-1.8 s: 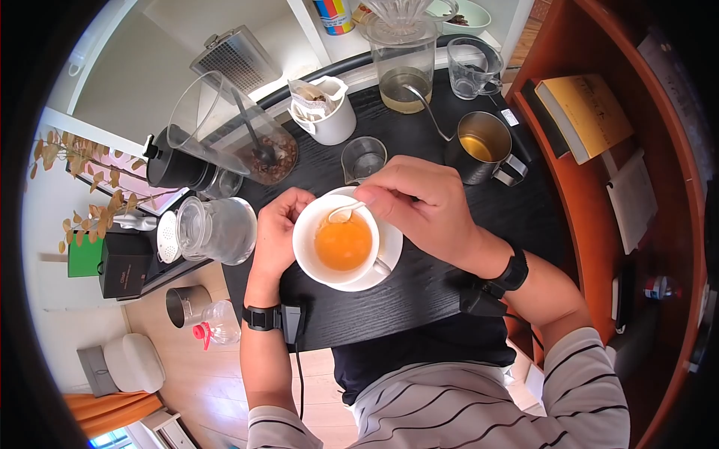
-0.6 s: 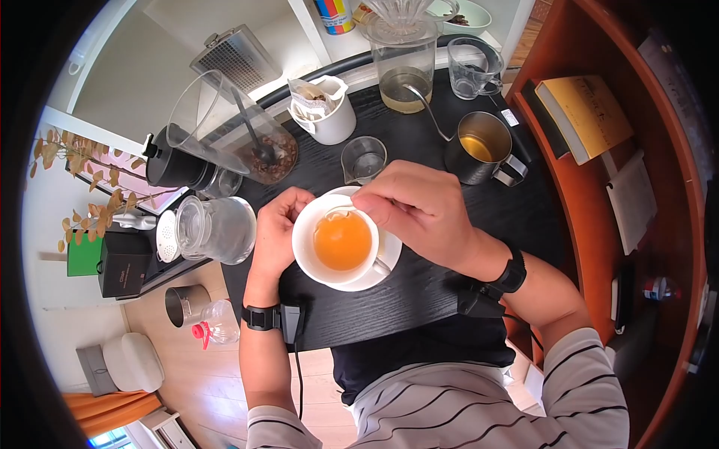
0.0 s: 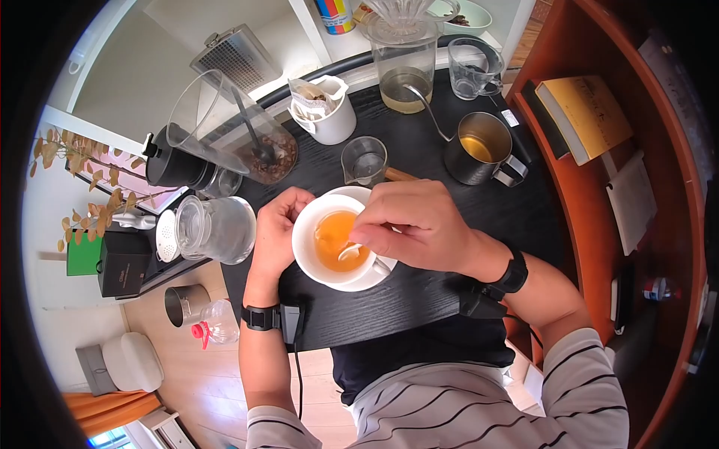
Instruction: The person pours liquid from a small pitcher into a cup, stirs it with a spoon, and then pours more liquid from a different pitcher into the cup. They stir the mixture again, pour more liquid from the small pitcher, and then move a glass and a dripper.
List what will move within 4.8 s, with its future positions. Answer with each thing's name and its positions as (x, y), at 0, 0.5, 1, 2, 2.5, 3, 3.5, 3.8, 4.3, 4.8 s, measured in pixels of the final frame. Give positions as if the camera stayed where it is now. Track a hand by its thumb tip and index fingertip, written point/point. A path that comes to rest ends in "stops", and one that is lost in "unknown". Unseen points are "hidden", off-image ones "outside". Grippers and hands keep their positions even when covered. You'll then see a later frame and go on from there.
white spoon: (354, 248) (346, 208) (346, 239) (352, 247) (350, 211) (351, 248) (351, 215) (350, 242) stops
right hand: (355, 236)/(358, 229) (365, 198)/(364, 191) (356, 227)/(356, 221) (356, 234)/(364, 227) (363, 201)/(365, 195) (352, 232)/(358, 224) (358, 205)/(363, 199) (353, 229)/(356, 223) (352, 224)/(359, 218) (353, 233)/(357, 226)

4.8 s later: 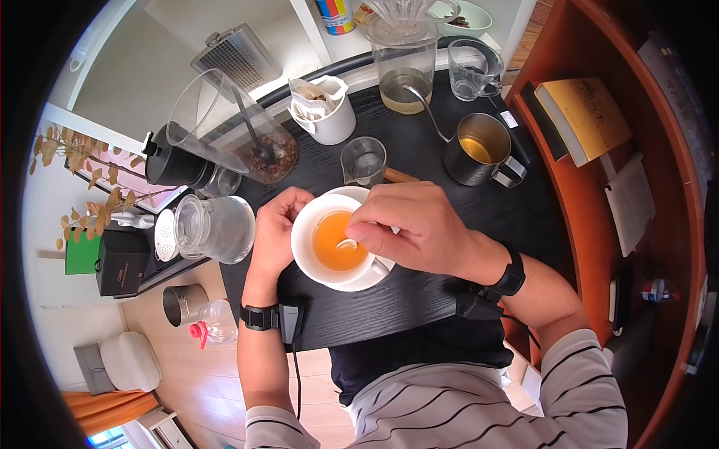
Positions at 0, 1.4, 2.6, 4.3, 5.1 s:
white spoon: (348, 242) (348, 248) (334, 216) (347, 218) (341, 217)
right hand: (352, 233)/(356, 226) (356, 223)/(358, 222) (361, 196)/(356, 202) (367, 189)/(364, 194) (359, 194)/(358, 196)

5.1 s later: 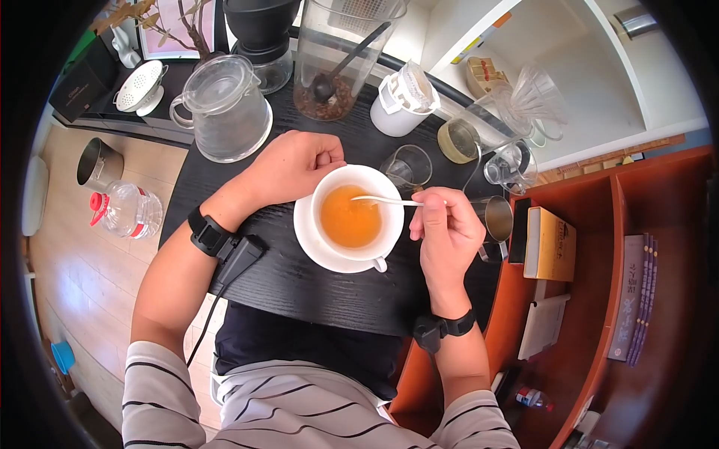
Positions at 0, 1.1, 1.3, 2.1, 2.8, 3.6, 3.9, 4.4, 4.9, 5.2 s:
white spoon: (389, 201) (392, 209) (396, 206) (395, 212) (397, 206) (383, 213) (392, 230) (438, 256) (417, 258) (415, 258)
right hand: (427, 197)/(415, 196) (420, 204)/(411, 203) (426, 196)/(416, 196) (427, 198)/(416, 200) (429, 195)/(417, 196) (443, 229)/(422, 222) (434, 262)/(420, 246) (472, 281)/(461, 272) (443, 271)/(433, 262) (433, 268)/(427, 256)

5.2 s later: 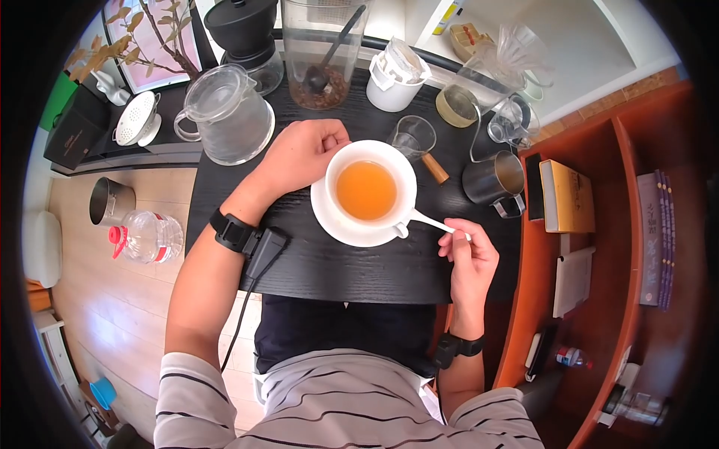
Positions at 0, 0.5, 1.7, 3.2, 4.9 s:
right hand: (454, 231)/(446, 219) (445, 234)/(449, 223) (443, 217)/(457, 192) (397, 232)/(427, 159) (400, 229)/(418, 223)

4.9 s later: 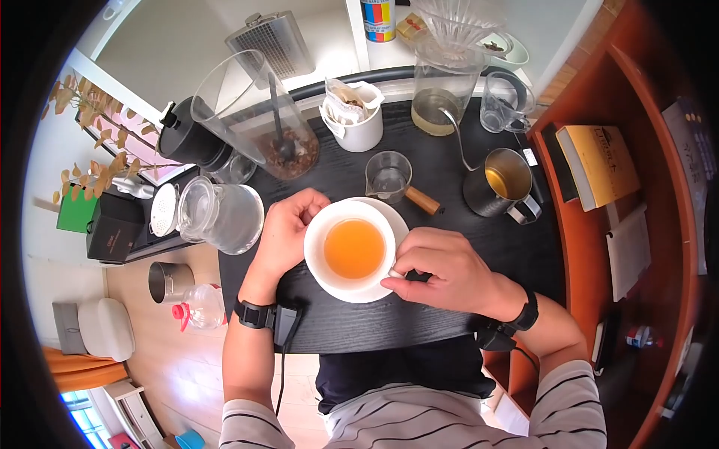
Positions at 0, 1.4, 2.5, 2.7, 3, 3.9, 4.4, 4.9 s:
small glass pitcher with wooden handle: (389, 176) (389, 176) (389, 176) (389, 176) (389, 176) (389, 176) (389, 175) (404, 171)
right hand: (389, 283)/(403, 274) (387, 283)/(398, 275) (388, 281)/(397, 273) (388, 280)/(396, 273) (388, 279)/(394, 272) (412, 228)/(424, 230) (416, 210)/(424, 197) (422, 208)/(432, 198)

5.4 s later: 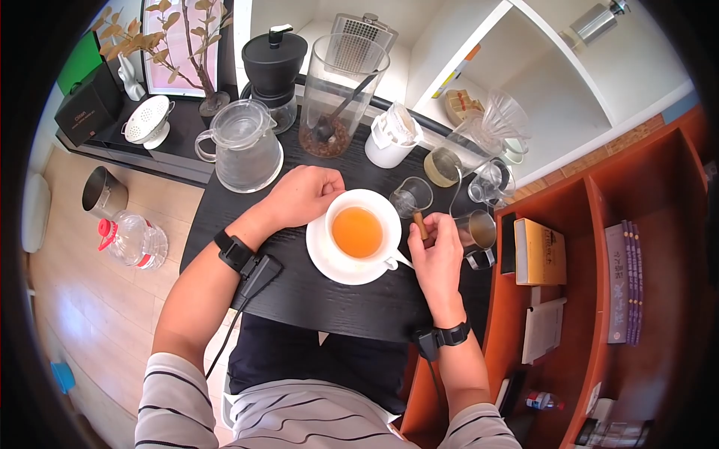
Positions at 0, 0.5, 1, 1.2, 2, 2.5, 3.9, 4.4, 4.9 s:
right hand: (413, 227)/(427, 222) (414, 227)/(428, 220) (413, 226)/(428, 219) (413, 227)/(427, 220) (407, 229)/(425, 217) (411, 227)/(427, 216) (484, 260)/(480, 257) (446, 279)/(452, 271) (393, 264)/(389, 259)

